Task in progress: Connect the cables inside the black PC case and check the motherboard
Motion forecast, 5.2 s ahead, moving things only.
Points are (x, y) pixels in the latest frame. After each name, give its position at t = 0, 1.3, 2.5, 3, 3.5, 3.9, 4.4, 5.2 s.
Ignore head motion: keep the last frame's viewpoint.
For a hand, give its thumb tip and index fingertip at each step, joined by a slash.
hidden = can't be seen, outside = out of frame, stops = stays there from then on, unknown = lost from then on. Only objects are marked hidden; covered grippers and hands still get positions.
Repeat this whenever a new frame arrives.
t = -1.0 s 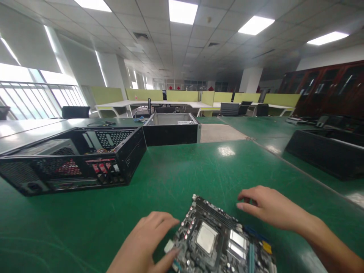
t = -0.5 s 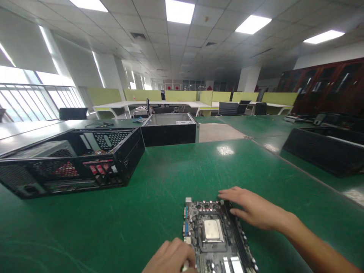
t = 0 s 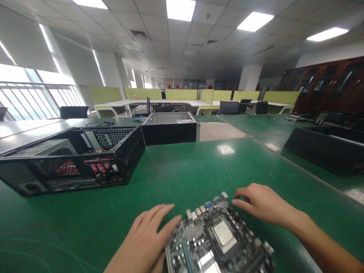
black motherboard: (215, 246) hidden (203, 232) (215, 223) (199, 210) (191, 223) (195, 209) (188, 212)
left hand: (160, 249)/(183, 221) (160, 235)/(163, 230) (150, 226)/(152, 223) (147, 224)/(148, 220) (147, 221)/(149, 218) (147, 222)/(148, 218) (143, 218)/(144, 216) (139, 219)/(141, 215)

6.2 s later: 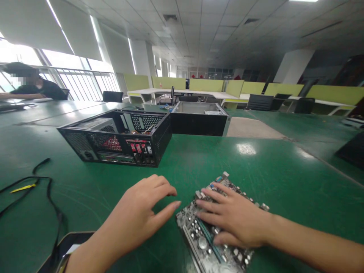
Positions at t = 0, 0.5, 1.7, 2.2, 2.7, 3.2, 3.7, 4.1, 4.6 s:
black motherboard: (221, 224) (220, 207) (223, 221) (206, 211) (216, 222) (212, 219) (223, 221) (216, 215) (220, 228)
left hand: (177, 202)/(177, 199) (178, 205)/(178, 201) (173, 200)/(173, 198) (173, 201)/(173, 198) (171, 200)/(170, 197) (172, 202)/(171, 198) (172, 202)/(171, 197) (169, 200)/(168, 196) (171, 202)/(169, 198)
right hand: (219, 253)/(198, 219) (241, 212)/(237, 197) (218, 242)/(196, 216) (225, 205)/(215, 185) (215, 267)/(193, 211) (207, 201)/(203, 185) outside (211, 201)/(205, 181) (215, 246)/(199, 217)

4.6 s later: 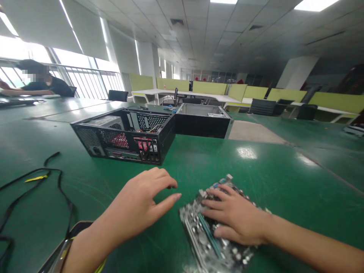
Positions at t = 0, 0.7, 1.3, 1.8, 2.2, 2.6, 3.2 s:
black motherboard: (221, 224) (221, 222) (219, 203) (226, 208) stops
left hand: (178, 195)/(175, 192) (177, 196)/(176, 192) (175, 193)/(172, 190) (182, 197)/(182, 196) (248, 214)/(258, 206) (262, 224)/(268, 215) (253, 221)/(269, 219)
right hand: (217, 238)/(201, 213) (213, 209)/(202, 192) (200, 250)/(197, 217) (240, 183)/(232, 177) (255, 205)/(246, 193) (267, 219)/(261, 205) (269, 227)/(294, 223)

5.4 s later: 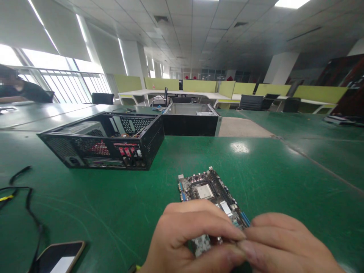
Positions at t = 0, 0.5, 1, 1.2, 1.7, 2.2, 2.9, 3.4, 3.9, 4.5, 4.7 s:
black motherboard: (213, 209) (213, 209) (213, 209) (213, 209) (213, 209) (215, 214) (208, 199) stops
left hand: (253, 258)/(255, 247) (241, 243)/(247, 242) (215, 207)/(219, 213) (197, 185)/(195, 190) (187, 190)/(181, 174) (186, 189)/(183, 175) (229, 246)/(246, 248) (229, 241)/(228, 261) (231, 246)/(240, 262) (231, 247)/(244, 262) (230, 246)/(241, 263)

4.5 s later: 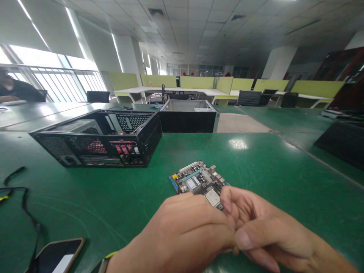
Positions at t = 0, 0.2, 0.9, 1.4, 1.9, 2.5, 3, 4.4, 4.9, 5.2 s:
left hand: (228, 238)/(241, 252) (227, 237)/(238, 253) (224, 228)/(231, 235) (226, 232)/(226, 244) (224, 230)/(229, 244) (225, 236)/(237, 255) (220, 233)/(230, 248) (211, 221)/(208, 234) (211, 223)/(224, 237) (217, 216)/(232, 221)
right hand: (243, 249)/(229, 216) (242, 251)/(228, 217) (244, 251)/(230, 216) (245, 254)/(231, 220) (245, 254)/(231, 220) (245, 249)/(233, 220) (241, 246)/(232, 218) (223, 226)/(215, 232) unknown

